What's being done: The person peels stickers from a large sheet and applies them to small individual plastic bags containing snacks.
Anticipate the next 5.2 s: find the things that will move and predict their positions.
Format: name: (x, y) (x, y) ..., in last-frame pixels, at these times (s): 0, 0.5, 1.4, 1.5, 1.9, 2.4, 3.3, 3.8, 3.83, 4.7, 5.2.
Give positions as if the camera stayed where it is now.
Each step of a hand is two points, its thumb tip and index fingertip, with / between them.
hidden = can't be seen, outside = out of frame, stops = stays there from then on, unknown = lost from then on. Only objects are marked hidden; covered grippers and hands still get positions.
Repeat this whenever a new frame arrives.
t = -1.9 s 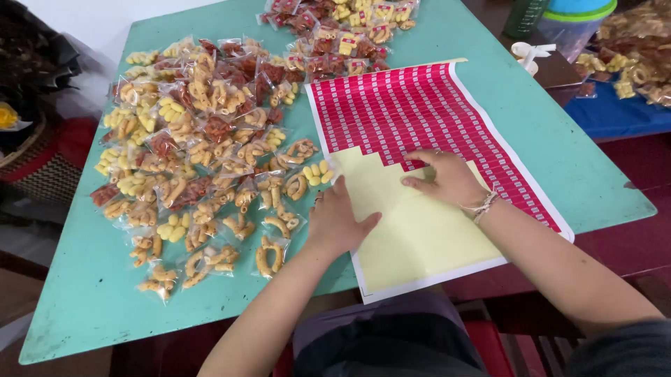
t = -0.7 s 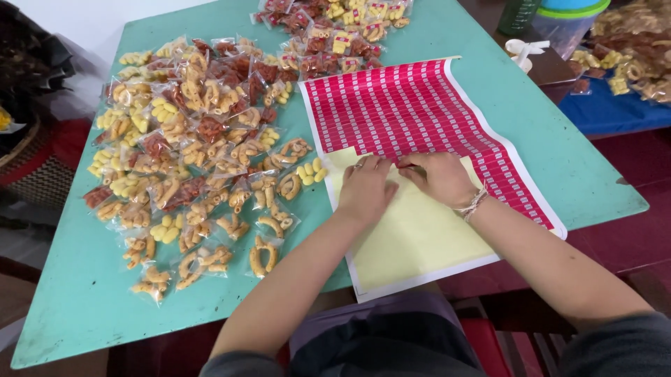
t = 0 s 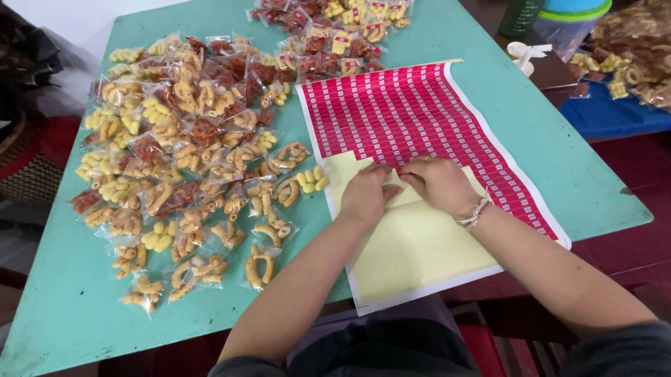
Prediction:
left hand: (398, 189)/(391, 170) (398, 188)/(392, 167) (398, 189)/(397, 170) (398, 189)/(397, 170) (398, 190)/(396, 170) (398, 189)/(397, 171) (398, 189)/(397, 171) (399, 189)/(396, 171) (399, 189)/(396, 171) (395, 171)/(398, 175) (391, 173)/(391, 169)
right hand: (405, 179)/(402, 175) (406, 178)/(404, 175) (404, 175)/(404, 172) (406, 173)/(405, 171) (410, 169)/(406, 166) (414, 168)/(410, 164) (419, 164)/(414, 160) (423, 157)/(419, 154) (423, 157)/(419, 153) (403, 179)/(402, 171) (410, 167)/(410, 163)

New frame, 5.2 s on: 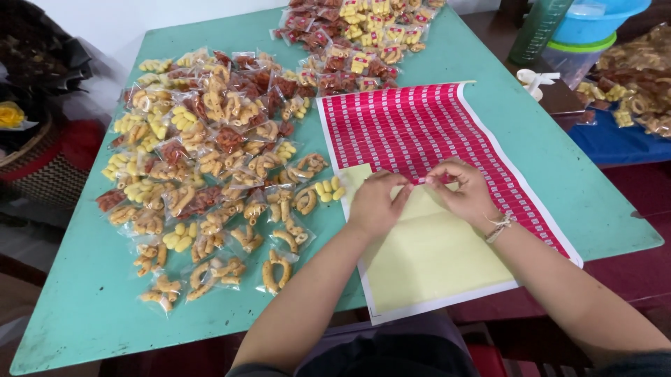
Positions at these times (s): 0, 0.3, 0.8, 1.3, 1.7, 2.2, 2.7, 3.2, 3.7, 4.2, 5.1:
clear bag of yellow puff snacks: (329, 190) (338, 186) (337, 182) (341, 182) (339, 168) (346, 165) stops
small red sticker: (423, 181) hidden hidden hidden (367, 135) (352, 164) (351, 168) (352, 168) hidden hidden hidden
left hand: (410, 186)/(410, 183) (336, 192)/(337, 164) (337, 195)/(336, 176) (347, 200)/(342, 180) (345, 179)/(338, 162) (352, 176)/(341, 158) (355, 178)/(344, 155) (354, 169)/(345, 156) stops
right hand: (427, 182)/(427, 178) (419, 188)/(420, 170) (415, 192)/(422, 154) (405, 196)/(401, 166) (375, 141)/(377, 139) (360, 165)/(362, 164) stops

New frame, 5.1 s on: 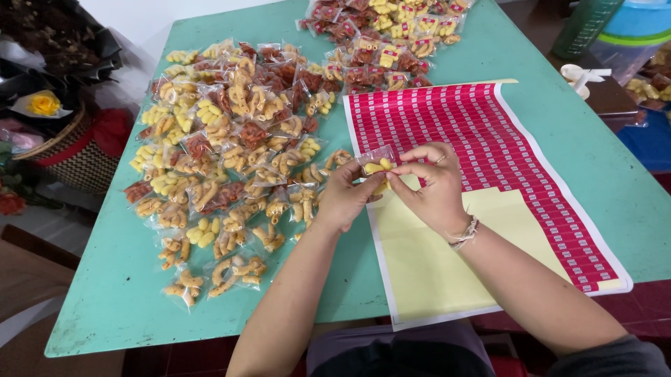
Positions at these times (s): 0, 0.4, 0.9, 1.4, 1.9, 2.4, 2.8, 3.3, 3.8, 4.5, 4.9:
left hand: (384, 172)/(381, 158) (385, 173)/(382, 158) (384, 172)/(382, 157) (384, 173)/(382, 158) (384, 174)/(381, 158) (383, 169)/(378, 166) (383, 172)/(378, 173) (385, 176)/(375, 174) (388, 176)/(377, 175) (388, 179)/(377, 176) (381, 173)/(373, 169)
right hand: (393, 172)/(395, 173) (391, 172)/(394, 170) (389, 172)/(394, 169) (390, 172)/(396, 167) (388, 172)/(396, 155) (391, 169)/(396, 146) (389, 173)/(390, 159) stops

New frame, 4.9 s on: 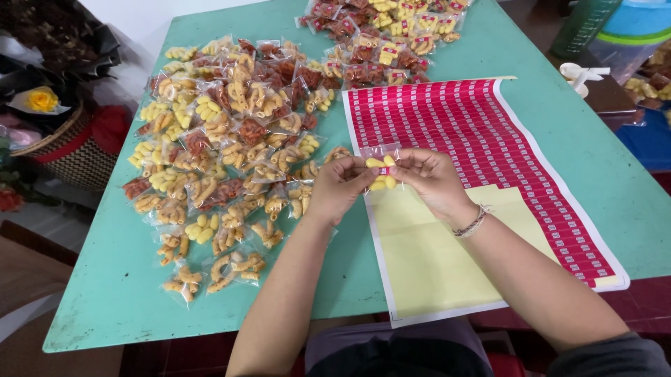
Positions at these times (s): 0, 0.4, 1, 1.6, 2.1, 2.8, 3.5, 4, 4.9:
left hand: (380, 170)/(372, 166) (383, 172)/(375, 168) (386, 177)/(373, 174) (382, 179)/(376, 172) (382, 176)/(377, 172) (390, 186)/(379, 174) (385, 186)/(377, 173) stops
right hand: (387, 172)/(388, 155) (387, 171)/(388, 155) (384, 176)/(387, 158) (384, 177)/(389, 161) (392, 177)/(392, 162) (383, 190)/(386, 165) (388, 183)/(387, 162) (393, 181)/(396, 164) (389, 178)/(389, 163)

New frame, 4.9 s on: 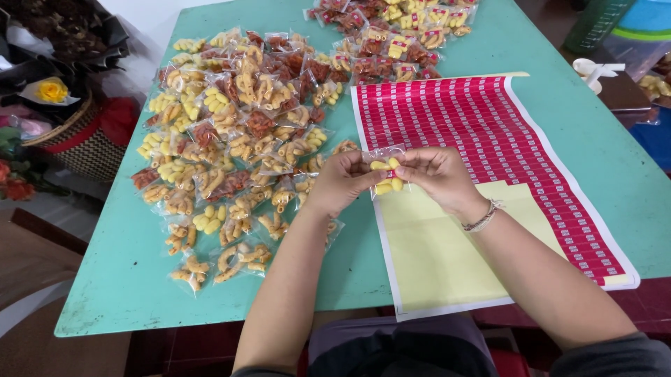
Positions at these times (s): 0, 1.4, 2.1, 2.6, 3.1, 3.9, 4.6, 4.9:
clear bag of yellow puff snacks: (386, 173) (384, 173) (387, 176) (385, 175) (384, 172) (384, 161) (429, 110) (470, 70)
small red sticker: (389, 174) (387, 175) (388, 176) (388, 176) (385, 173) (387, 162) (429, 114) (469, 74)
left hand: (393, 175)/(387, 161) (389, 182)/(382, 163) (391, 181)/(386, 167) (385, 178)/(383, 162) (391, 180)/(384, 162) (379, 169)/(372, 164) (387, 215)/(380, 182) (388, 216)/(373, 189)
right hand: (396, 171)/(395, 156) (393, 179)/(390, 159) (391, 178)/(391, 163) (393, 173)/(390, 160) (389, 181)/(390, 163) (390, 184)/(388, 167) (423, 132)/(433, 125) (461, 94)/(468, 86)

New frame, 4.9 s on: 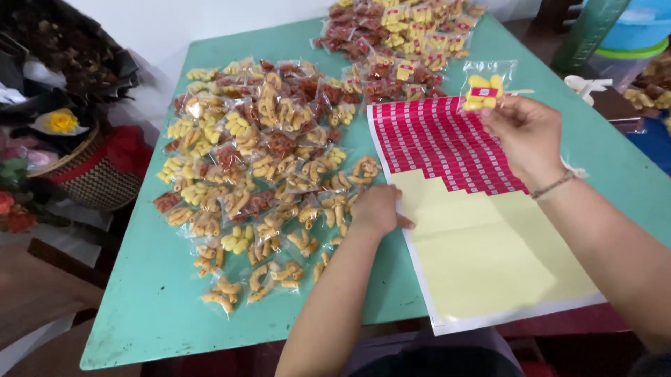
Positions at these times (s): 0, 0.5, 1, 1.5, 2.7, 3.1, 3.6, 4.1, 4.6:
clear bag of yellow puff snacks: (484, 89) (426, 74) (397, 83) stops
small red sticker: (483, 92) (426, 73) (397, 81) stops
clear bag of ring-shaped orange snacks: hidden (329, 273) (329, 273) (328, 255) (331, 241) stops
left hand: (415, 228)/(396, 203) (423, 217)/(412, 208) (437, 195)/(424, 214) (430, 196)/(418, 218) (425, 200)/(410, 182) (430, 206)/(390, 172) (428, 186)/(412, 176) (427, 179)/(426, 169) (432, 184)/(430, 161)
right hand: (482, 110)/(488, 103) (424, 79)/(432, 81) (339, 200)/(328, 174) (330, 246)/(324, 228) (451, 156)/(444, 144) (432, 179)/(429, 155) (433, 184)/(431, 155) (436, 177)/(433, 160) (438, 171)/(435, 158)

